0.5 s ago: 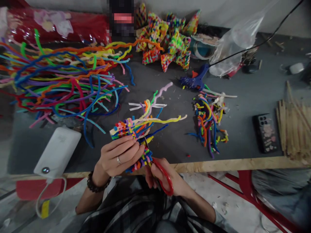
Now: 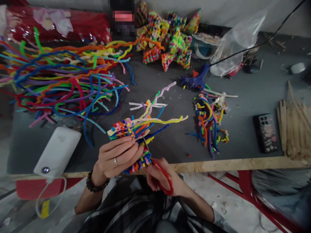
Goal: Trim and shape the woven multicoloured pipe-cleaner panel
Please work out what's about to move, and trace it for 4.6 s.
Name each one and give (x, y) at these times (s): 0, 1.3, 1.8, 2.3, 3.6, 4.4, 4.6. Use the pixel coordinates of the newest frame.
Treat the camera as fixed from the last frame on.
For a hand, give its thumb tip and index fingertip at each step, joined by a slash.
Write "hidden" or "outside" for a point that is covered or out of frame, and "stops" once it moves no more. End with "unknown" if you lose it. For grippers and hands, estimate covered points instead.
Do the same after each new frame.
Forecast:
woven multicoloured pipe-cleaner panel: (132, 148) (133, 149) (133, 150) (134, 150) (133, 147) (111, 143) (105, 142)
scissors with red and yellow handles: (156, 167) (155, 166) (157, 167) (156, 167) (156, 164) (152, 139) (157, 137)
short orange pipe-cleaner offcut: hidden hidden hidden hidden hidden (138, 123) (149, 124)
right hand: (147, 165)/(152, 182) (146, 164)/(148, 175) (146, 165)/(149, 175) (146, 165)/(150, 176) (149, 160)/(150, 174) (138, 141)/(141, 143) (146, 140)/(149, 141)

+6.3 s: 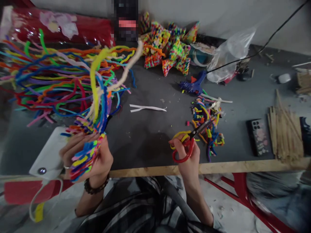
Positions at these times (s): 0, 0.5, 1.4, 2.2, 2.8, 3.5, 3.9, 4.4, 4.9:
woven multicoloured pipe-cleaner panel: hidden hidden (136, 152) (137, 153) (137, 154) (138, 155) (141, 157) stops
scissors with red and yellow handles: (189, 139) (187, 135) (170, 167) (163, 167) (162, 168) (162, 166) (164, 164) stops
right hand: (176, 139)/(176, 141) (176, 136)/(177, 136) (167, 175)/(162, 172) (156, 168)/(155, 171) (148, 170)/(154, 174) (152, 170)/(156, 173) (156, 163)/(154, 170) (152, 165)/(158, 172) (155, 164)/(157, 172)

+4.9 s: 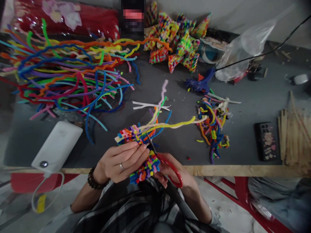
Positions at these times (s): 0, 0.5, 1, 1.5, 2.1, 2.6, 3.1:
woven multicoloured pipe-cleaner panel: (141, 157) (142, 157) (139, 156) (141, 162) (143, 164) (144, 166) (143, 170)
left hand: (138, 156)/(147, 154) (138, 157)/(148, 154) (137, 148)/(147, 146) (136, 155)/(145, 148) (137, 160)/(146, 152) (140, 161)/(147, 154) (138, 151)/(147, 151)
right hand: (156, 164)/(158, 171) (155, 164)/(152, 169) (152, 163)/(155, 169) (150, 165)/(156, 173) (152, 167)/(153, 173) (154, 166)/(151, 170) (148, 169)/(153, 170)

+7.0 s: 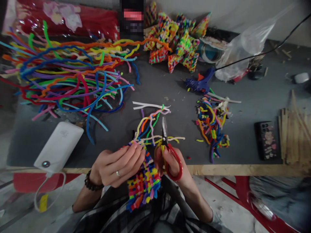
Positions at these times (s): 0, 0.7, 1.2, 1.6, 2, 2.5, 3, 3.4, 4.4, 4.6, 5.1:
woven multicoloured pipe-cleaner panel: (143, 177) (110, 172) (118, 167) (128, 160) (134, 155) (147, 143) (148, 141) (144, 138) (144, 156) (146, 161) (148, 161)
scissors with red and yellow handles: (167, 151) (149, 137) (203, 139) (174, 142) (194, 129) (184, 128) (244, 129) (201, 135) (180, 125) stops
bunch of long multicoloured pipe-cleaner offcuts: (154, 127) (158, 122) (192, 119) (192, 120) (200, 114) stops
left hand: (129, 158)/(141, 155) (106, 162)/(119, 159) (114, 152)/(121, 149) unknown
right hand: (161, 149)/(156, 162) (135, 137)/(142, 137) (183, 137)/(185, 136) (161, 143)/(164, 145) (180, 128)/(182, 127) (187, 133)/(189, 132) (228, 118)/(220, 122) (197, 129)/(199, 137) (156, 138)/(154, 138) stops

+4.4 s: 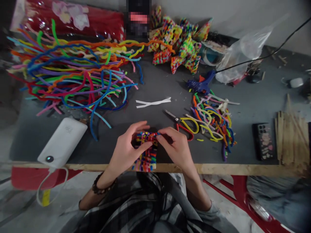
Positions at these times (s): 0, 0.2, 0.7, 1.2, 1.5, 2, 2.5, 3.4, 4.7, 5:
woven multicoloured pipe-cleaner panel: (146, 152) (149, 157) (151, 157) (147, 157) (148, 157) (147, 159) (148, 160) (151, 159) (147, 162) (145, 161)
left hand: (152, 141)/(147, 125) (154, 138)/(152, 136) (154, 136)/(153, 138) (150, 135)/(152, 136) (150, 134)/(152, 133) (153, 138)/(155, 138) (154, 138)/(156, 139) (155, 142)/(160, 142) (154, 140)/(156, 143) (151, 139)/(155, 140)
right hand: (159, 135)/(156, 136) (158, 136)/(157, 137) (160, 136)/(157, 135) (158, 137)/(155, 137) (157, 138)/(153, 136) (161, 140)/(158, 138) (160, 139)/(158, 139) (159, 141)/(158, 139) (161, 141)/(159, 139) (159, 142)/(157, 142)

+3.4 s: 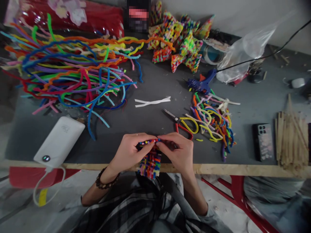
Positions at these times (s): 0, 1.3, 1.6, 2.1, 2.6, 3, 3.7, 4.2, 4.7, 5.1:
woven multicoloured pipe-cleaner panel: (150, 160) (146, 162) (144, 161) (150, 158) (147, 160) (147, 160) (146, 160) (146, 161) (146, 156) (146, 157)
left hand: (154, 142)/(159, 142) (153, 140)/(155, 143) (150, 139)/(154, 140) (153, 139)/(156, 138) (153, 141)/(154, 139) (152, 142)/(154, 138) (151, 140)/(153, 139) (152, 140)/(154, 142) (152, 135)/(152, 134) (152, 136)/(153, 136)

